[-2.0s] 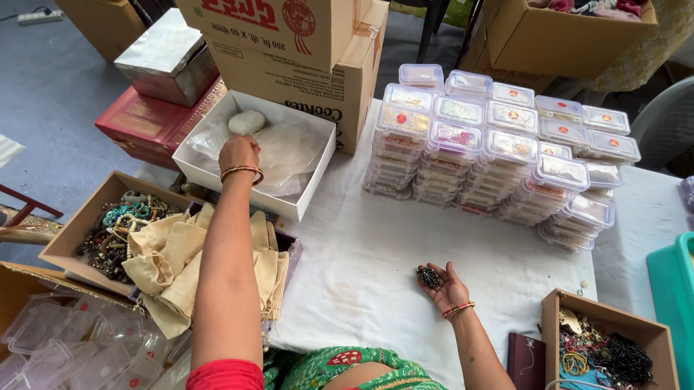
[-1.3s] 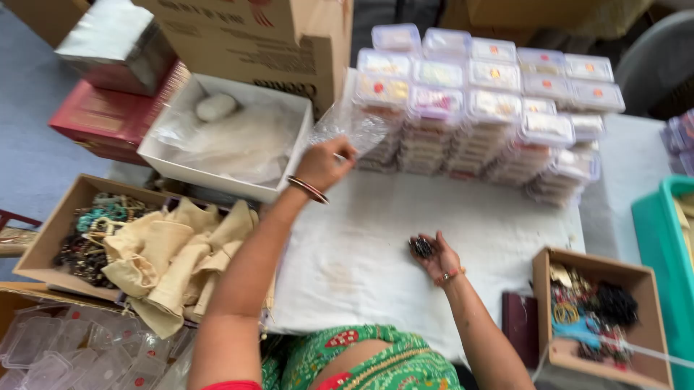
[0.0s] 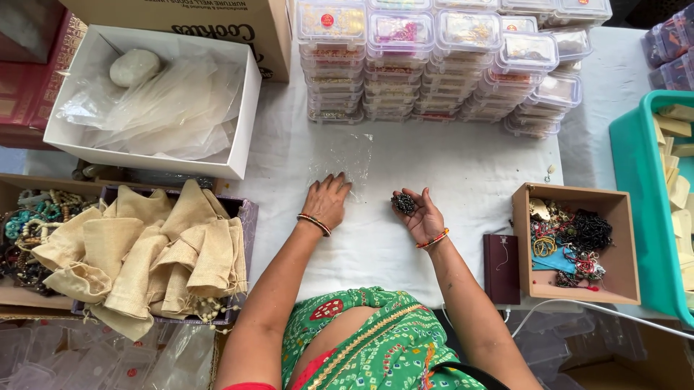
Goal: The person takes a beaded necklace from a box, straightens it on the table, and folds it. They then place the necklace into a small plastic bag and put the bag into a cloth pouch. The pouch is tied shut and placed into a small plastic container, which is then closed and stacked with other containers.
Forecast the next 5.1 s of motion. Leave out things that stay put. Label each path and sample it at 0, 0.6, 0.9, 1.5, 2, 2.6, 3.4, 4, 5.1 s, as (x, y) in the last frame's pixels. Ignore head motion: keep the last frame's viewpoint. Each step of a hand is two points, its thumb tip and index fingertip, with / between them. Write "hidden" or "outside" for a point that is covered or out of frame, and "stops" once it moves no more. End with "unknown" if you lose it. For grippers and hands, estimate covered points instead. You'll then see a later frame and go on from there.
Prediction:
dark beaded necklace: (404, 203) (405, 204) (398, 210) (388, 210) (382, 200) (377, 205) (397, 227) (379, 205) (377, 209)
small clear plastic bag: (345, 163) (337, 161) (342, 171) (351, 187) (345, 184) (336, 182) (383, 208) (378, 186) (394, 171)
left hand: (341, 202)/(347, 185) (336, 201)/(345, 192) (346, 196)/(354, 191) (371, 206)/(365, 200) (369, 206)/(375, 201) (364, 201)/(366, 195) (363, 214)/(353, 197) (360, 196)/(357, 192) (374, 198)/(377, 191)
right hand: (429, 189)/(403, 191) (429, 189)/(405, 192) (420, 190)/(396, 195) (401, 191)/(380, 198) (406, 189)/(384, 192) (374, 215)/(381, 186) (409, 189)/(403, 188) (402, 186)/(410, 168) (421, 186)/(443, 143)

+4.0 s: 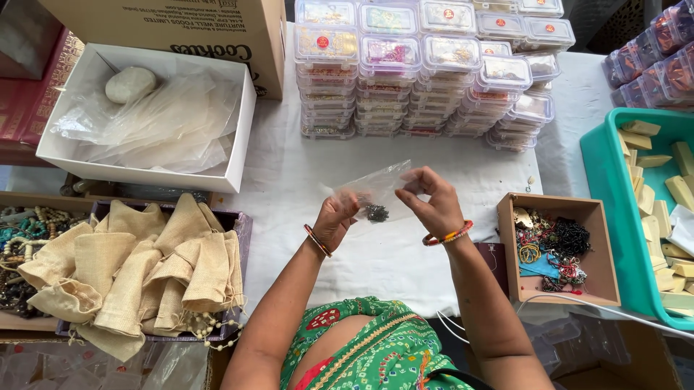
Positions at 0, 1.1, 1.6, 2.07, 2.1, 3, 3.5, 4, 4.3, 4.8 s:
dark beaded necklace: (375, 213) (374, 216) (367, 213) (363, 195) (363, 193) (385, 208) (382, 223) (384, 222) (381, 215) (387, 207)
small clear plastic bag: (374, 195) (390, 180) (402, 192) (398, 192) (398, 189) (408, 183) (382, 188) (384, 192) (372, 205) (389, 185)
left hand: (356, 205)/(353, 201) (370, 207)/(373, 200) (362, 195)/(369, 190) (347, 191)/(361, 187) (346, 191)/(361, 185) (373, 200)/(374, 202) (379, 205)/(379, 201) (376, 209)/(378, 207) (374, 204)/(373, 198) (374, 199)/(383, 194)
right hand: (397, 194)/(404, 178) (417, 193)/(436, 152) (431, 198)/(432, 193) (451, 191)/(442, 188) (451, 193)/(442, 187) (406, 195)/(400, 190) (393, 201)/(390, 196) (391, 206)/(388, 201) (395, 211)/(386, 194) (397, 199)/(395, 198)

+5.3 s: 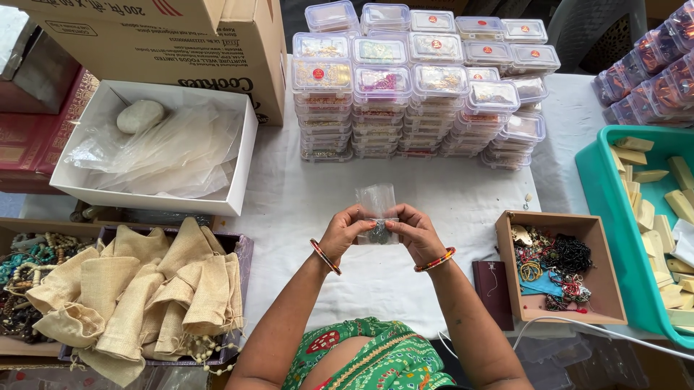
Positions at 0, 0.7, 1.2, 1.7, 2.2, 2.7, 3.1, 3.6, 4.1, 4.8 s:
dark beaded necklace: (378, 231) (376, 234) (370, 231) (372, 214) (368, 214) (384, 201) (381, 203) (384, 203) (383, 207) (370, 252)
small clear plastic bag: (376, 214) (376, 227) (370, 229) (372, 213) (368, 213) (384, 200) (380, 202) (383, 203) (383, 206) (370, 252)
beige cloth drawstring pouch: (209, 294) (209, 294) (209, 294) (209, 294) (209, 294) (209, 294) (209, 294) (218, 285) (353, 213) (354, 205)
left hand: (372, 223)/(374, 219) (373, 225)/(373, 216) (366, 216)/(368, 212) (368, 199)/(369, 201) (365, 205)/(364, 200) (343, 227)/(334, 208) (161, 290)/(146, 280) (216, 303)/(205, 279) (355, 243)/(346, 209) (352, 233)/(352, 226)
right hand: (391, 221)/(388, 214) (394, 222)/(387, 213) (375, 242)/(373, 217) (377, 208)/(373, 203) (369, 206)/(366, 201) (390, 196)/(390, 192) (391, 198)/(388, 194) (395, 200)/(392, 196) (395, 203)/(392, 198) (382, 251)/(378, 242)

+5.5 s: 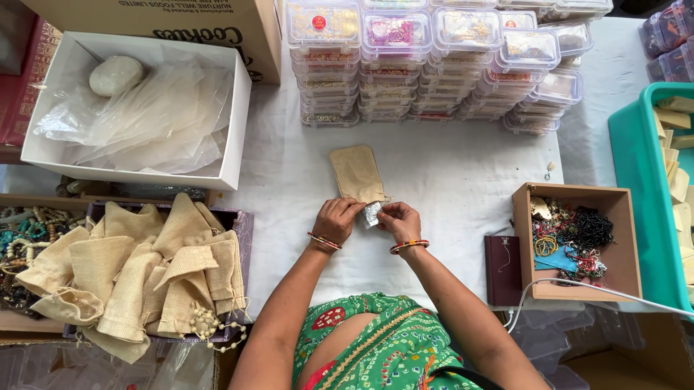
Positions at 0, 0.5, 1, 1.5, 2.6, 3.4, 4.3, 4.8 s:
beige cloth drawstring pouch: (357, 174) (352, 176) (361, 184) (360, 180) (367, 171) (364, 168) (377, 186) (378, 202)
left hand: (352, 210)/(362, 203) (337, 186)/(320, 180) (362, 199)/(360, 192) (362, 202)/(360, 191) (354, 204)/(352, 195) (350, 202)/(349, 197) (372, 198)/(363, 177) (379, 202)/(378, 194)
right hand: (381, 212)/(383, 209) (378, 212)/(379, 207) (381, 213)/(382, 210) (371, 216)/(379, 195) (368, 201)/(366, 187) (372, 187)/(365, 175) (396, 179)/(389, 169) (381, 198)/(383, 195)

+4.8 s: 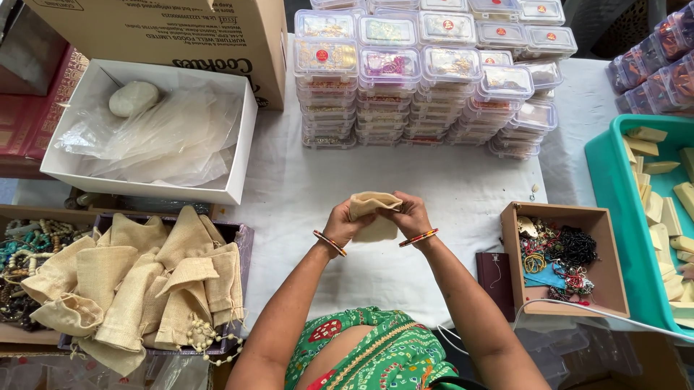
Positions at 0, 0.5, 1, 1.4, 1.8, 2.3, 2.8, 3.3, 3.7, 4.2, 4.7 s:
beige cloth drawstring pouch: (374, 216) (374, 215) (375, 218) (375, 218) (373, 219) (373, 219) (371, 221) (365, 227) (372, 218) (370, 223) (373, 234)
left hand: (375, 214)/(374, 207) (367, 211)/(369, 205) (372, 214)/(372, 204) (370, 220)/(370, 207) (369, 221)/(370, 212) (369, 222)/(369, 212) (366, 221)/(368, 213) (357, 214)/(357, 214) (357, 208)/(363, 210) (366, 209)/(362, 209) (372, 208)/(366, 215)
right hand: (377, 212)/(379, 210) (378, 212)/(380, 211) (378, 217)/(377, 210) (376, 221)/(375, 209) (378, 221)/(378, 213) (379, 220)/(376, 213) (377, 221)/(375, 212) (380, 231)/(369, 222) (376, 226)/(378, 216) (381, 215)/(374, 213) (375, 225)/(369, 215)

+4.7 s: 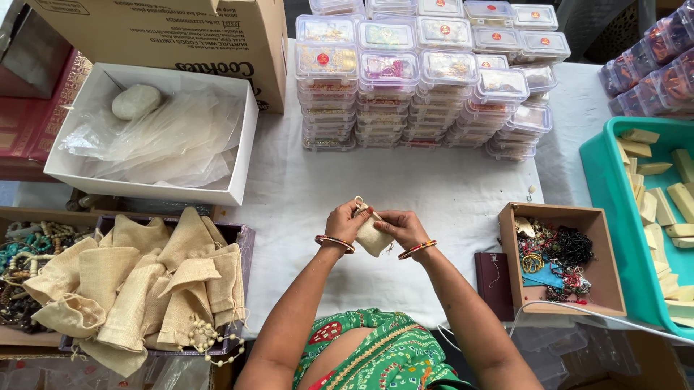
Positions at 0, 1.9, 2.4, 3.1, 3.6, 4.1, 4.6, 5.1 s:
beige cloth drawstring pouch: (373, 233) (410, 213) (411, 214) (407, 211) (408, 205) (423, 204) (429, 210) (422, 211)
small clear plastic container: hidden hidden hidden hidden (375, 213) (406, 216) (415, 221) (411, 225)
left hand: (372, 207)/(366, 214) outside unknown
right hand: (375, 224)/(369, 214) (419, 207)/(416, 205) (420, 208)/(418, 207) (416, 205)/(413, 203) (420, 211)/(419, 207) (425, 229)/(429, 216) (438, 227)/(439, 220) (430, 233)/(432, 223)

